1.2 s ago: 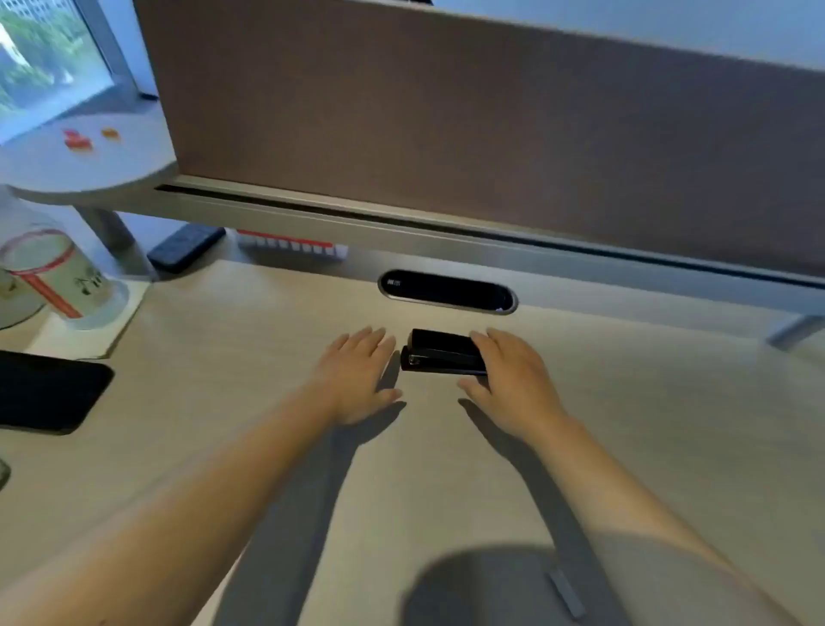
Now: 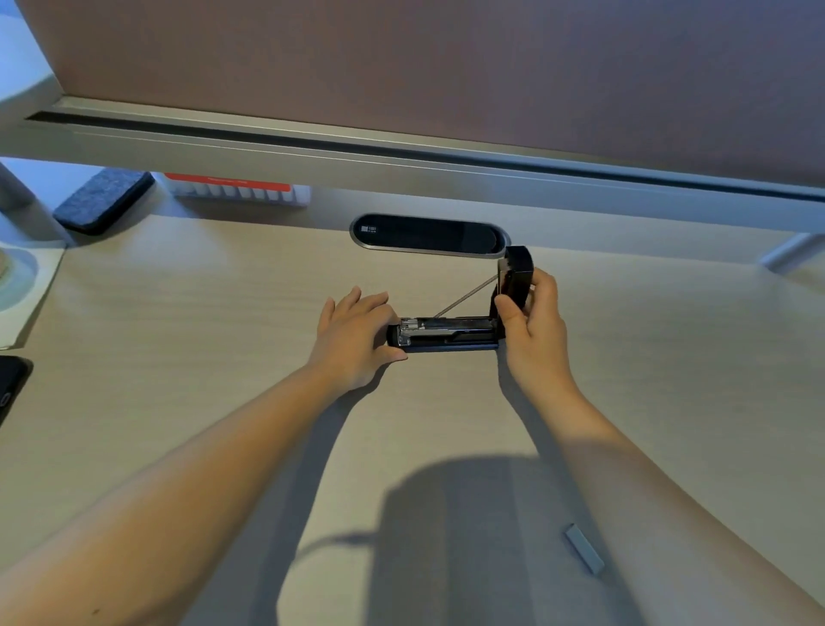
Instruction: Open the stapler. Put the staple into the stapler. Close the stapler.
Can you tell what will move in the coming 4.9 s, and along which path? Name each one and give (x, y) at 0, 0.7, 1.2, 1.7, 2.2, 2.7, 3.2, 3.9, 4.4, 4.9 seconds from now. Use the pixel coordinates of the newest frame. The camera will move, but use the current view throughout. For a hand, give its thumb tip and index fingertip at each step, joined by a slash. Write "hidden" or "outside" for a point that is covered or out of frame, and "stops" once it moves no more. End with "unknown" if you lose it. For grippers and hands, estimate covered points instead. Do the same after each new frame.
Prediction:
black stapler: (458, 330) (498, 365) (526, 446) (535, 546) outside outside outside outside outside outside
silver strip of staples: (584, 549) (584, 549) (584, 549) outside outside outside outside stops
left hand: (405, 350)/(394, 325) (418, 385)/(400, 362) (438, 468)/(425, 437) (441, 579)/(425, 538) outside/(420, 621) outside/(423, 625) outside/(422, 623) outside/(377, 598) outside/(376, 600) outside/(389, 609)
right hand: (501, 294)/(509, 266) (567, 348)/(632, 314) (565, 559)/(587, 513) outside outside outside outside outside outside outside

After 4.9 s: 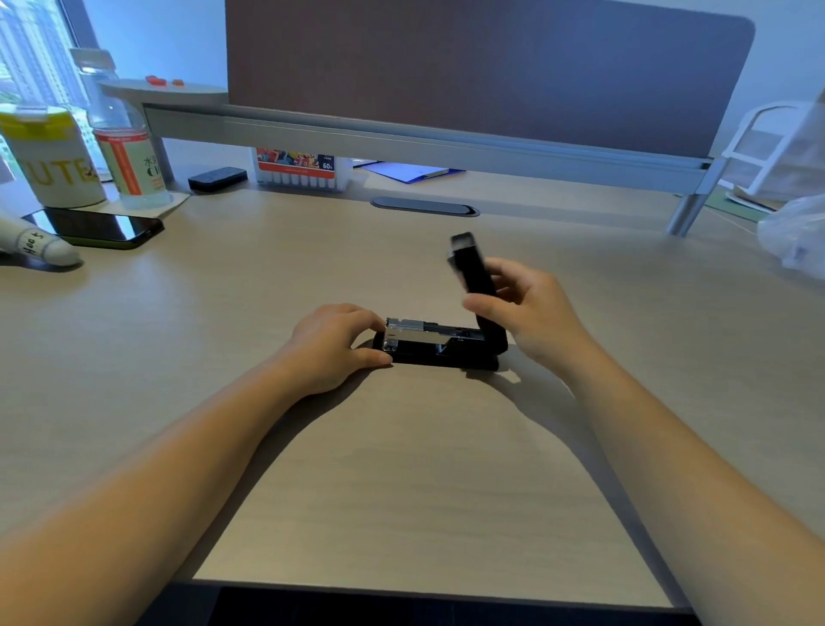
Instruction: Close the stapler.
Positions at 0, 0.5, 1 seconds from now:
black stapler: (454, 338) (434, 330) (443, 336)
left hand: (392, 352)/(389, 325) (398, 348)/(391, 279) (397, 346)/(406, 292)
right hand: (458, 293)/(452, 263) (433, 335)/(434, 284) (468, 352)/(474, 314)

